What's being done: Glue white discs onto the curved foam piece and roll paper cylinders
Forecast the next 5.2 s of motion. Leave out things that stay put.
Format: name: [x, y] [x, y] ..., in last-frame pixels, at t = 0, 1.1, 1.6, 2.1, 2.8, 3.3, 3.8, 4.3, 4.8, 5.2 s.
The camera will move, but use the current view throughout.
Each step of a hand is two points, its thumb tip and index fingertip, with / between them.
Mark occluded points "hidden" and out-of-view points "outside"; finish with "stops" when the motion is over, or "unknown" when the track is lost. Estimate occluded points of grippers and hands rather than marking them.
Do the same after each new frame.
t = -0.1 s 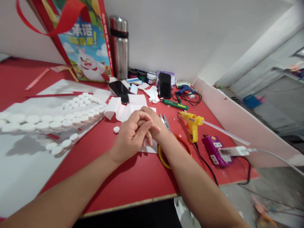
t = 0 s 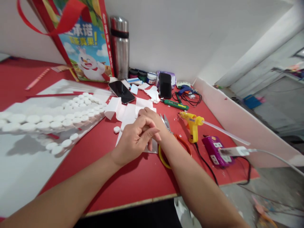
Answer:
thin white paper piece: [132, 110] [164, 104] [162, 100] [147, 113] [149, 119] [153, 120] [153, 120] [151, 119] [153, 116] [154, 120]
right hand: [141, 117]/[139, 119] [170, 99]/[170, 101] [173, 94]/[173, 97] [162, 94]/[162, 100] [150, 112]/[152, 107] [157, 112]/[155, 106] [157, 111]/[154, 110] [148, 114]/[153, 110] [159, 116]/[159, 113] [166, 100]/[164, 101]

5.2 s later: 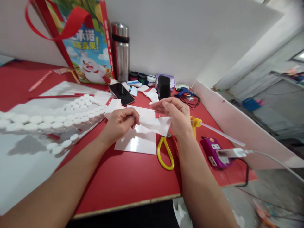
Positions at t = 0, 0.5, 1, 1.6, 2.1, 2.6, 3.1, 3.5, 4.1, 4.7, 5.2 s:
thin white paper piece: [152, 121] [140, 115] [154, 107] [152, 108] [145, 115] [144, 122] [145, 123] [143, 123] [143, 120] stops
left hand: [134, 119]/[138, 123] [137, 119]/[141, 123] [139, 114]/[144, 111] [147, 113]/[138, 124] [144, 111]/[139, 114] [142, 121]/[142, 127] [143, 121]/[144, 125] [143, 120]/[141, 127] [141, 117]/[140, 127] [141, 118]/[139, 124] [139, 119]/[138, 121]
right hand: [164, 102]/[163, 103] [140, 113]/[139, 122] [158, 106]/[158, 113] [156, 106]/[156, 113] [147, 113]/[150, 120] [144, 119]/[145, 125] [146, 119]/[147, 124] [145, 121]/[146, 126] [146, 119]/[146, 125] [144, 118]/[144, 124] [144, 116]/[145, 124]

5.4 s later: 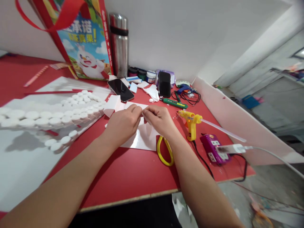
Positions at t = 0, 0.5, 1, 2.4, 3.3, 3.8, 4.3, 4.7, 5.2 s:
thin white paper piece: [143, 116] [149, 124] [141, 114] [150, 127] [144, 121] [146, 116] [152, 127] [143, 114] [140, 115]
left hand: [139, 115]/[138, 117] [140, 111]/[138, 119] [138, 111]/[138, 119] [141, 114]/[144, 111] [139, 110]/[145, 110] [137, 110]/[143, 110] [139, 109]/[144, 111] stops
right hand: [144, 111]/[144, 119] [142, 106]/[143, 113] [139, 110]/[142, 113] [142, 110]/[145, 113] [141, 112]/[143, 112] [140, 111]/[145, 115] [143, 110]/[142, 113] [140, 112]/[143, 116] [140, 112]/[141, 118]

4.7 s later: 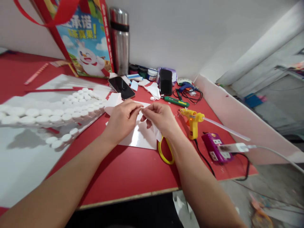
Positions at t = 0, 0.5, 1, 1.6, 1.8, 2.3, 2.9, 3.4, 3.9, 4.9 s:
thin white paper piece: [144, 112] [141, 113] [141, 110] [143, 110] [143, 110] [151, 122] [155, 122] [143, 108] [146, 111] [153, 118]
right hand: [141, 109]/[144, 114] [141, 110]/[142, 116] [141, 107]/[143, 114] [144, 108]/[145, 112] [143, 108]/[144, 112] [149, 100]/[144, 110] [143, 107]/[145, 110] [142, 107]/[144, 112] [143, 107]/[144, 109] [150, 97]/[144, 107]

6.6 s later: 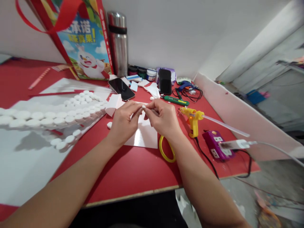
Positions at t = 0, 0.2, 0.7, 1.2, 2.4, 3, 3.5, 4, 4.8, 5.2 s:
thin white paper piece: [144, 108] [153, 116] [153, 117] [145, 107] [152, 115] [144, 107] [142, 105] [144, 107] stops
left hand: [143, 108]/[149, 111] [142, 106]/[148, 107] [142, 106]/[149, 108] [143, 106]/[147, 106] [142, 105]/[148, 105] [142, 105]/[146, 103] [143, 106]/[147, 104] [146, 107]/[148, 107] [142, 106]/[147, 106] [141, 106]/[145, 105]
right hand: [141, 108]/[146, 112] [149, 97]/[146, 108] [145, 104]/[144, 109] [143, 106]/[147, 111] [152, 97]/[143, 107] [142, 106]/[141, 110] [142, 106]/[144, 114] [143, 107]/[145, 112] [144, 107]/[146, 114] [145, 106]/[143, 108]

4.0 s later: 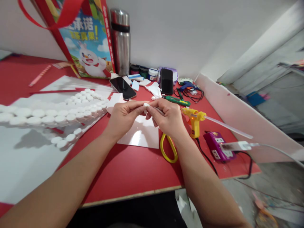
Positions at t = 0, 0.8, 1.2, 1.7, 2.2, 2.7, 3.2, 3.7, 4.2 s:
thin white paper piece: [147, 106] [148, 106] [148, 108] [150, 106] [148, 105] [154, 109] [147, 107] [147, 107] [146, 105]
left hand: [148, 107]/[151, 107] [145, 106]/[149, 106] [144, 106]/[147, 105] [140, 104]/[144, 103] [141, 104]/[144, 103] [143, 105]/[148, 106] [145, 107]/[149, 109] [146, 108]/[148, 108] [146, 107]/[151, 104]
right hand: [146, 106]/[147, 112] [146, 106]/[148, 114] [147, 105]/[145, 107] [148, 111]/[147, 105] [147, 105]/[150, 108] [160, 90]/[157, 99] [147, 105]/[147, 114] stops

